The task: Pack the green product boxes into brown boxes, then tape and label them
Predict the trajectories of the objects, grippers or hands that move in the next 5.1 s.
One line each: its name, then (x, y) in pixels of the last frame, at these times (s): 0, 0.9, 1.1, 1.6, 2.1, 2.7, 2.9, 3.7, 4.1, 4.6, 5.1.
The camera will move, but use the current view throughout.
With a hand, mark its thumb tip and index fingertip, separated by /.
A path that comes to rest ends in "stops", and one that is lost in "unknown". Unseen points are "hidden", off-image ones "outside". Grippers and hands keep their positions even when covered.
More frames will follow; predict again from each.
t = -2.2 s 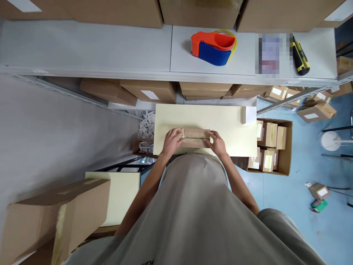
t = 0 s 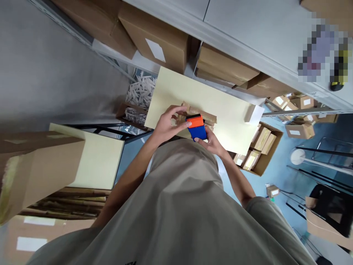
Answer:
orange and blue tape dispenser: (196, 127) (198, 133) (208, 131) (211, 119) (205, 122) (204, 121) (206, 123) (227, 134) (228, 124) (230, 128) (230, 128)
left hand: (191, 124)/(188, 110) (183, 120)/(182, 123) (170, 109)/(168, 113) (175, 98)/(173, 102) (172, 108)/(170, 112) (187, 113)/(188, 104) (190, 113)/(192, 107) (191, 115)/(191, 106) (192, 117)/(191, 106) (188, 115)/(178, 105) (179, 116)/(175, 112)
right hand: (194, 140)/(196, 132) (197, 138)/(205, 139) (205, 133)/(215, 135) (208, 120)/(216, 124) (200, 124)/(211, 127) (198, 125)/(209, 127) (198, 127)/(208, 128) (216, 136)/(224, 135) (222, 126)/(225, 126) (205, 124)/(209, 124) (209, 126)/(209, 120)

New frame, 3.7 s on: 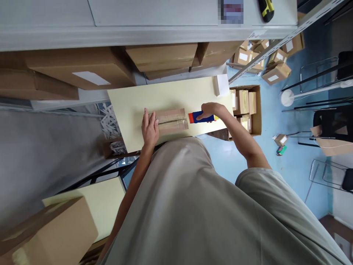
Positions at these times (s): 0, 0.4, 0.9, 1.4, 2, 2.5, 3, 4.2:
small brown cardboard box: (170, 121) (171, 122) (167, 121) (167, 112) (166, 116) stops
orange and blue tape dispenser: (202, 117) (201, 107) (203, 110) (203, 110) (203, 108) (205, 129) (206, 146) (216, 142)
left hand: (159, 120)/(156, 111) (161, 121)/(155, 111) (158, 121)/(144, 116) (151, 127)/(146, 125) (180, 135)/(176, 133) (206, 138)/(202, 137) (200, 145)/(190, 139) (203, 143)/(200, 143)
right hand: (194, 125)/(201, 120) (196, 112)/(200, 110) (178, 120)/(183, 117) (184, 119)/(182, 113) (202, 114)/(202, 109) (204, 133)/(201, 132) (208, 150)/(206, 144) (218, 144)/(218, 139)

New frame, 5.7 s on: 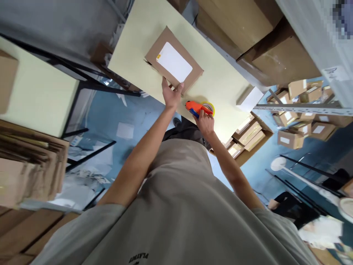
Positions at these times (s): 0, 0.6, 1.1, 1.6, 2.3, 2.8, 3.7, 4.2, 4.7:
small brown cardboard box: (174, 63) (175, 67) (173, 65) (170, 72) (171, 72) (165, 72) (164, 73) (161, 69) (162, 61)
orange and blue tape dispenser: (200, 110) (212, 118) (203, 90) (173, 100) (211, 108) (190, 96) (203, 91) (200, 79) (210, 63)
left hand: (182, 79)/(166, 67) (171, 80)/(156, 63) (166, 81)/(159, 62) (187, 76)/(176, 54) (193, 83)/(189, 69) (182, 94)/(183, 72) (181, 101)/(182, 76) (179, 95)/(181, 75) (211, 88)/(209, 57)
right hand: (195, 115)/(201, 110) (205, 120)/(209, 118) (198, 95)/(204, 91) (170, 105)/(166, 103) (204, 111)/(209, 109) (188, 103)/(189, 97) (198, 97)/(201, 90) (197, 77)/(202, 81) (209, 68)/(213, 75)

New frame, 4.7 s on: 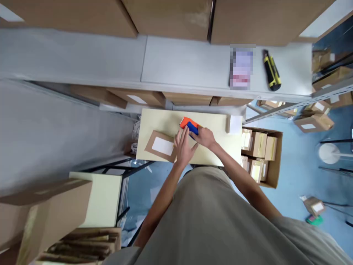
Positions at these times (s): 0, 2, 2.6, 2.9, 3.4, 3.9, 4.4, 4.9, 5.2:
small brown cardboard box: (163, 146) (184, 139) (202, 144) (201, 135) (198, 138) (199, 135) stops
orange and blue tape dispenser: (190, 127) (193, 69) stops
white label with yellow mark: hidden hidden hidden hidden hidden hidden hidden (241, 131) (237, 124)
left hand: (197, 141)/(187, 127) (171, 138)/(170, 137) (192, 148)/(189, 149) (188, 146)/(188, 145) (181, 142)/(183, 140) (211, 130)/(209, 133) (214, 140)/(215, 141) (225, 143)/(226, 134) (230, 145)/(232, 135)

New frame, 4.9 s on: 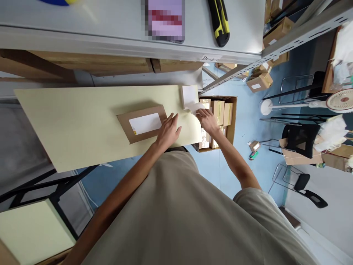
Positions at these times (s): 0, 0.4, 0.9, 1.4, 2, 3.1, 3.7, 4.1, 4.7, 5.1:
white label with yellow mark: (196, 107) (190, 99) (189, 97) (189, 79) (188, 79) (160, 142) (145, 171) (136, 179) (134, 210) (130, 195)
left hand: (179, 127)/(179, 115) (186, 127)/(186, 114) (182, 127)/(182, 116) (191, 107)/(188, 93) (196, 104)/(189, 88) (152, 165)/(153, 161) (144, 197)/(143, 194) (137, 205)/(138, 202) (134, 210)/(134, 209) (126, 196)/(123, 200)
right hand: (199, 116)/(192, 115) (189, 96)/(188, 85) (190, 109)/(187, 105) (188, 62)/(192, 66) (191, 64)/(191, 67) (172, 131)/(173, 129) (153, 155)/(157, 149) (141, 161)/(146, 155) (131, 213)/(134, 211) (139, 190)/(143, 189)

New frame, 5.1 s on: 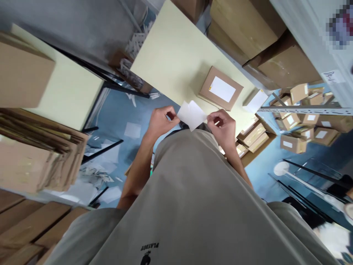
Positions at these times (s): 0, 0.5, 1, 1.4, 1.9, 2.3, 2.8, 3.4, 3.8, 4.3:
white label with yellow mark: (196, 115) (224, 104) (227, 93) (224, 87) (213, 93) (212, 96) (195, 103) (221, 89) stops
white label backing paper: (185, 113) (107, 17) hidden hidden hidden hidden hidden hidden hidden hidden
left hand: (177, 119)/(174, 119) (107, 8)/(105, 26) (198, 35)/(194, 34) (217, 88)/(209, 93) (203, 93)/(196, 95) (202, 96)/(197, 98) (198, 97)/(192, 94) (210, 84)/(208, 85) stops
right hand: (207, 116)/(208, 120) (227, 107)/(224, 113) (232, 99)/(229, 101) (208, 102)/(205, 101) (233, 96)/(227, 99) (230, 97)/(226, 104) (198, 117)/(194, 119) (235, 88)/(230, 99) (232, 89)/(228, 99) (230, 91)/(227, 98)

